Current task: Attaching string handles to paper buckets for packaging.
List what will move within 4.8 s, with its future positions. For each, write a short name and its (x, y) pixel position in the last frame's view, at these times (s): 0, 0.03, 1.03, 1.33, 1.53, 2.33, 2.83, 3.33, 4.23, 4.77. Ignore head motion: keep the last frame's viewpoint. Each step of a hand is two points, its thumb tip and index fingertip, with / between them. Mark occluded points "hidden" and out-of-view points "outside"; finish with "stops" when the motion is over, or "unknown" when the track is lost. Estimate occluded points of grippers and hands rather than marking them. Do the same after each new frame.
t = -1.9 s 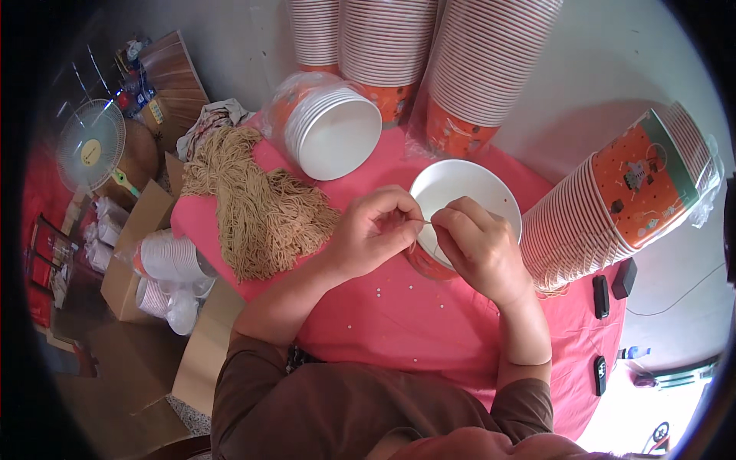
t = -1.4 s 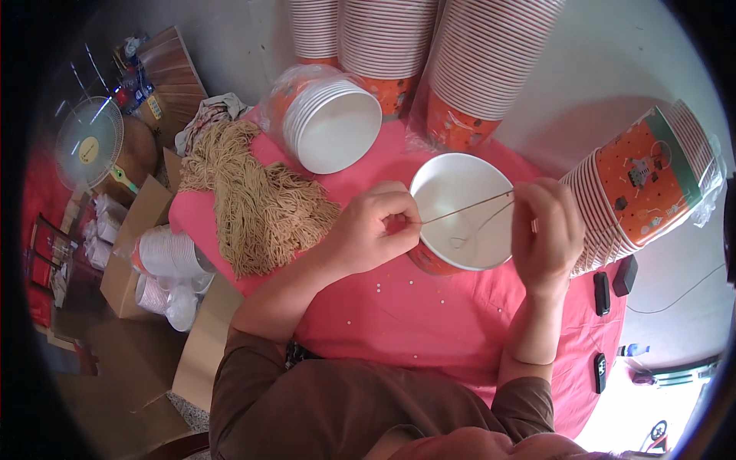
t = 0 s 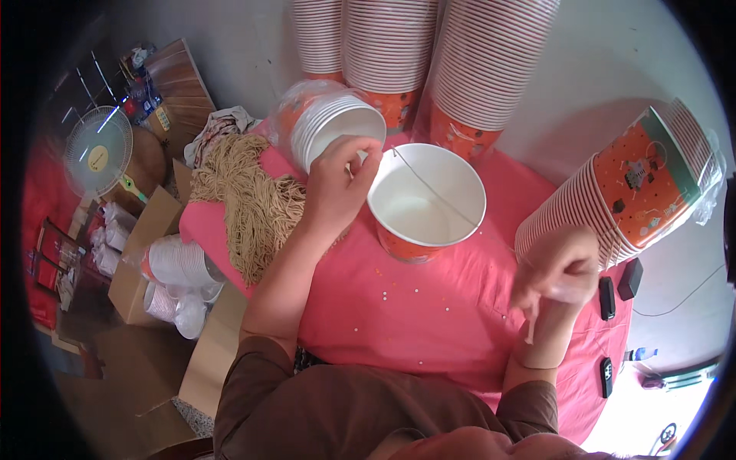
orange printed paper bucket: (425, 202) (427, 202) (426, 197) (426, 197) (426, 197) (426, 197) (426, 197) (432, 194) (484, 176) (467, 192)
tan string handle: (453, 208) (455, 216) (432, 208) (429, 214) (427, 214) (399, 202) (401, 200) (426, 195) (483, 180) (455, 188)
left hand: (379, 161)/(380, 150) (381, 164)/(384, 151) (426, 247)/(425, 248) (419, 243)/(412, 243) (413, 235)/(405, 232) (415, 232)/(412, 222) (428, 239)/(422, 235) (429, 241)/(432, 225) (419, 242)/(432, 227) (418, 238)/(427, 222)
right hand: (541, 289)/(533, 287) (531, 277)/(523, 272) (470, 210)/(462, 193) (464, 208)/(457, 195) (467, 212)/(467, 181) (446, 235)/(443, 232) (445, 239)/(444, 234) (466, 220)/(468, 214) (458, 242)/(467, 237) (452, 256)/(449, 246)

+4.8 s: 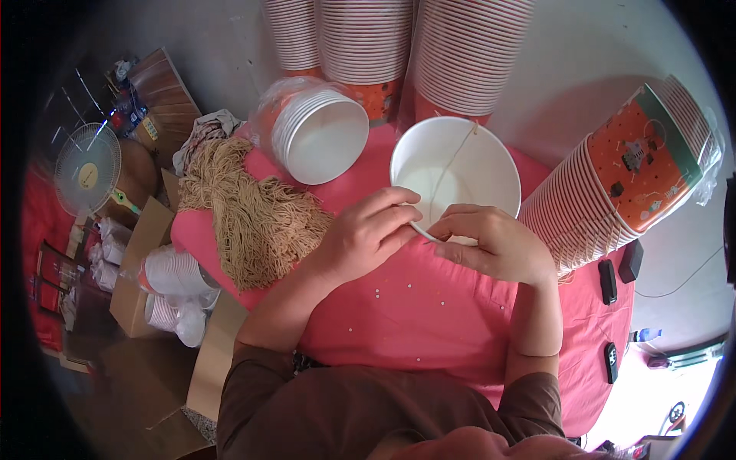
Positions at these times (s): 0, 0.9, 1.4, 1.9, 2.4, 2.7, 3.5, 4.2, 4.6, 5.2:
orange printed paper bucket: (454, 182) (451, 194) (451, 199) (453, 194) (449, 198) stops
tan string handle: (442, 178) (452, 186) (457, 188) (459, 180) (432, 207) (454, 179) (454, 176) (463, 184) (467, 184) (467, 190)
left hand: (407, 233)/(415, 216) (407, 234)/(403, 229) (392, 198)/(397, 191) (417, 221)/(420, 217) (412, 214)/(416, 216) (413, 220)/(419, 220) (416, 227)/(419, 228) (414, 233)/(415, 228) stops
right hand: (442, 250)/(438, 239) (430, 241)/(427, 228) (454, 216)/(454, 211) (441, 229)/(442, 222) (444, 214)/(441, 197) (439, 220)/(438, 214) (431, 223)/(434, 219) (427, 226)/(429, 224) (428, 224)/(428, 229) (425, 228)/(429, 235)

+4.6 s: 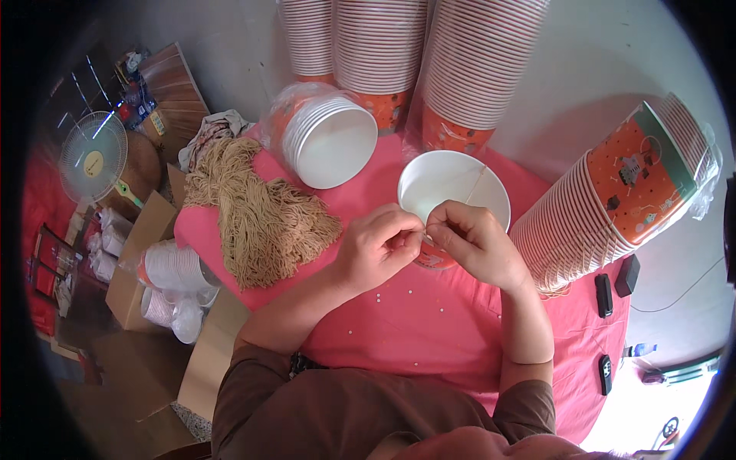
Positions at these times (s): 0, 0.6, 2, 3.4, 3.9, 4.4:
orange printed paper bucket: (452, 201) (451, 204) (453, 209) (450, 213) (456, 218) (458, 219)
tan string handle: (470, 194) (470, 200) (427, 229) (432, 222) (467, 205) (466, 205)
right hand: (431, 231)/(431, 236) (428, 235)/(432, 242) (437, 231)/(442, 227) (451, 232)/(452, 224) (496, 195)/(502, 191) (494, 198)/(502, 193)

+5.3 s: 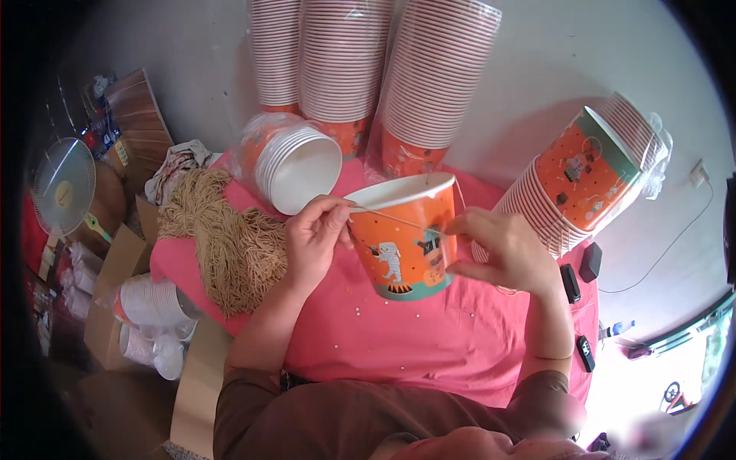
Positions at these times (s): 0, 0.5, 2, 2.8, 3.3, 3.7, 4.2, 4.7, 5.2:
orange printed paper bucket: (405, 236) (423, 237) (594, 161) (588, 164) (583, 168) stops
tan string handle: (420, 227) (484, 212) (563, 183) (560, 192) hidden hidden hidden hidden hidden
orange printed paper bucket: (305, 175) (305, 175) (305, 175) (305, 175) (305, 175) (305, 175) (310, 173) (318, 177) (381, 191)
left hand: (342, 208)/(351, 204) (334, 201)/(352, 193) (358, 222)/(367, 219) (358, 224)/(367, 221) (355, 222)/(363, 219) (287, 186)/(280, 180) (279, 189)/(272, 183) (292, 199)/(287, 170) (367, 235)/(353, 184)
right hand: (455, 262)/(454, 230) (465, 292)/(465, 238) (652, 138)/(634, 174) (642, 166)/(642, 155) (639, 173)/(639, 165) (659, 178)/(659, 165) (410, 245)/(416, 233) (358, 253)/(354, 235) (368, 254)/(354, 217)

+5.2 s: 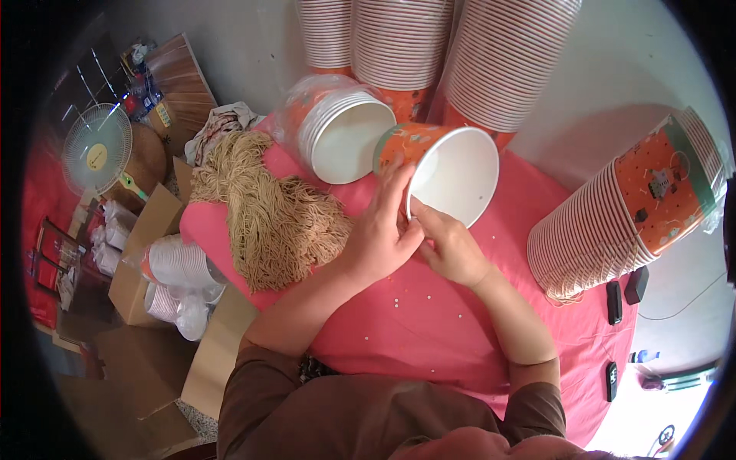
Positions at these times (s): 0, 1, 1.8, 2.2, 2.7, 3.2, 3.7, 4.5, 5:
orange printed paper bucket: (440, 172) (468, 201) (479, 211) (479, 209) (479, 210) (480, 210) (482, 207) (480, 216) (479, 215)
tan string handle: hidden hidden hidden hidden hidden hidden (375, 234) (445, 253) (454, 248)
left hand: (419, 221)/(409, 161) (459, 263)/(410, 175) (320, 205)/(322, 198) (320, 215)/(322, 210) (317, 218)/(318, 213) (331, 207)/(327, 208) (448, 257)/(447, 253) (430, 252)/(430, 253) (433, 248)/(430, 251)
right hand: (417, 241)/(406, 198) (462, 240)/(463, 228) (447, 237)/(460, 240) (454, 240)/(463, 239) (454, 239)/(463, 240) (454, 238)/(464, 239) (444, 245)/(457, 235) (455, 270)/(461, 256) (462, 246)/(459, 244)

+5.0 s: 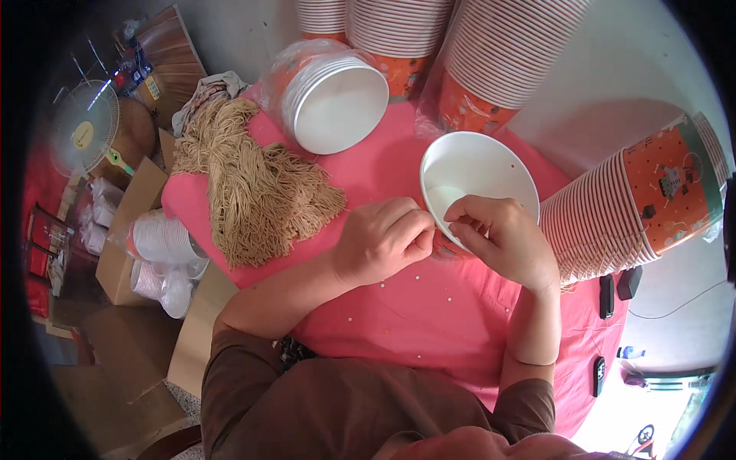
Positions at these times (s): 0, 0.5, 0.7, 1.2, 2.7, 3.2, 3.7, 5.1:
tan string handle: (447, 227) (443, 223) (444, 223) (448, 221) (543, 230) (503, 256) (476, 260) (471, 274)
left hand: (424, 226)/(421, 228) (427, 227)/(420, 234) (427, 228)/(422, 234) (430, 228)/(427, 227) (426, 221)/(424, 210) (419, 229)/(427, 225) (420, 230)/(437, 214) (431, 235)/(438, 220)
right hand: (457, 225)/(453, 223) (451, 226)/(441, 222) (449, 226)/(442, 225) (459, 218)/(456, 219) (684, 238)/(685, 226) (632, 298)/(624, 269) (477, 261)/(491, 246) (467, 236)/(472, 228)

